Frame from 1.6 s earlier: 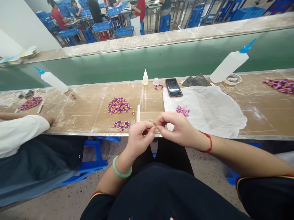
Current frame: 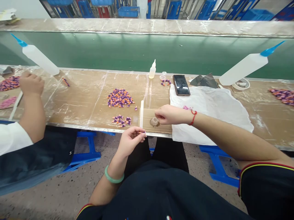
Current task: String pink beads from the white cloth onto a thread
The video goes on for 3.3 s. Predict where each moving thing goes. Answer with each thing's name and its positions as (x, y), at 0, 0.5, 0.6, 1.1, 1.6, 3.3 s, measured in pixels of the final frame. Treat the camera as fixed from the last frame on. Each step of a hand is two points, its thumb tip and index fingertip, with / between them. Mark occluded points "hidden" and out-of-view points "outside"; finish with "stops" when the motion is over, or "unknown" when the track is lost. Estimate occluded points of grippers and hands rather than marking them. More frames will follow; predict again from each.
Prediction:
small purple and orange piece: (145, 134) (157, 135) (158, 136) (161, 138) (164, 140) (162, 146)
left hand: (148, 135)/(145, 133) (160, 139)/(154, 135) (162, 140)/(156, 136) (165, 143)/(158, 139) (166, 144)/(162, 141) (170, 159)/(161, 144)
right hand: (161, 120)/(164, 119) (164, 135)/(168, 135) (167, 136)/(170, 138) (171, 139)/(172, 143) (171, 142)/(172, 146) unknown

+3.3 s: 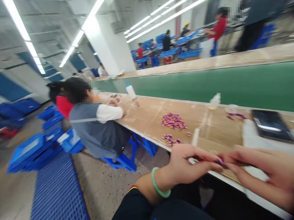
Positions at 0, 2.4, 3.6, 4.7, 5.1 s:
small purple and orange piece: hidden hidden (208, 154) (225, 168) (244, 176)
left hand: (229, 170)/(219, 164) (162, 124)/(162, 124) (212, 153)/(203, 152) (229, 166)/(220, 169) (251, 174)/(244, 178)

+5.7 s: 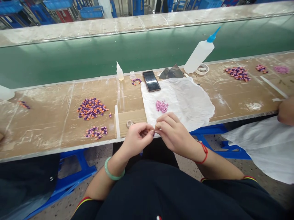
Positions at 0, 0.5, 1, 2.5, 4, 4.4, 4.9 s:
small purple and orange piece: (153, 132) (137, 135) (124, 137) (116, 140) (110, 131) hidden hidden
left hand: (156, 132)/(153, 137) (149, 132)/(147, 138) (126, 139)/(125, 137) (116, 144)/(116, 142) (109, 133)/(110, 133) (110, 117)/(111, 118) (118, 121)/(115, 121)
right hand: (158, 128)/(157, 134) (153, 131)/(157, 136) (138, 121)/(140, 126) (119, 138)/(123, 141) (150, 114)/(152, 117) (160, 110)/(162, 113) (171, 113)/(169, 114)

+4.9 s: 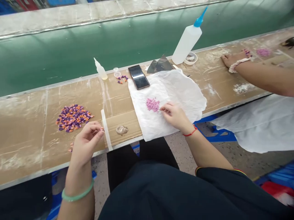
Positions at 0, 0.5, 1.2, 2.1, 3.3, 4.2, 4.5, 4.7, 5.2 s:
small purple and orange piece: (102, 130) (110, 145) hidden hidden hidden (121, 160) (118, 159) (116, 158) (112, 156)
left hand: (104, 131)/(101, 131) (113, 145)/(110, 147) (126, 153)/(123, 157) (128, 148)/(133, 137) (126, 148)/(126, 153) (124, 151)/(124, 156) (121, 152)/(120, 159) (119, 153)/(121, 161) (110, 149)/(112, 151)
right hand: (163, 111)/(160, 113) (162, 114)/(160, 116) (157, 115)/(157, 118) (134, 137)/(132, 140) (129, 147)/(132, 153) (126, 151)/(127, 157) (127, 147)/(129, 152) (126, 150)/(128, 153) (125, 144)/(127, 147)

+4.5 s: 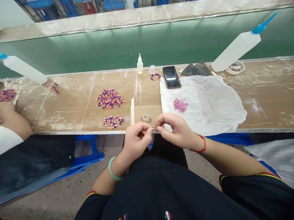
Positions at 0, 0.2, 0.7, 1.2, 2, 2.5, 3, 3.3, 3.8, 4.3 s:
small purple and orange piece: (147, 135) (145, 134) (139, 133) (134, 132) (137, 128) (138, 130) (139, 130) (138, 131) (135, 125) hidden
left hand: (152, 129)/(149, 135) (150, 130)/(150, 137) (144, 124)/(143, 128) (137, 131)/(135, 133) (139, 130)/(136, 130) (141, 133)/(137, 132) (142, 134)/(137, 132) (141, 134)/(137, 132) (138, 127)/(134, 126) (103, 113)/(104, 113)
right hand: (158, 127)/(159, 131) (156, 129)/(158, 132) (155, 125)/(157, 128) (150, 117)/(153, 119) (140, 128)/(148, 129) (145, 131)/(147, 133) (144, 131)/(146, 136) (144, 131)/(146, 136) (156, 114)/(152, 117) (176, 110)/(175, 114)

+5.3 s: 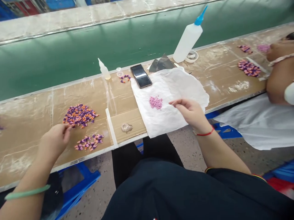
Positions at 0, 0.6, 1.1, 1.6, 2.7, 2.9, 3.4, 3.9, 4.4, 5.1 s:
small purple and orange piece: hidden (120, 138) hidden hidden hidden hidden hidden (121, 142) (112, 147) (109, 150)
left hand: (71, 128)/(66, 133) (123, 137)/(118, 139) (138, 135)/(132, 138) (155, 131)/(152, 137) (152, 133)/(145, 141) (144, 135)/(144, 141) (142, 138)/(142, 146) (120, 137)/(121, 141) (114, 144)/(112, 144) (109, 154)/(110, 150)
right hand: (175, 106)/(171, 106) (162, 110)/(162, 113) (160, 113)/(161, 116) (156, 127)/(158, 135) (153, 136)/(151, 140) (152, 132)/(152, 136) (148, 137)/(150, 143) (138, 129)/(141, 130) (130, 127)/(133, 127) (119, 144)/(122, 149)

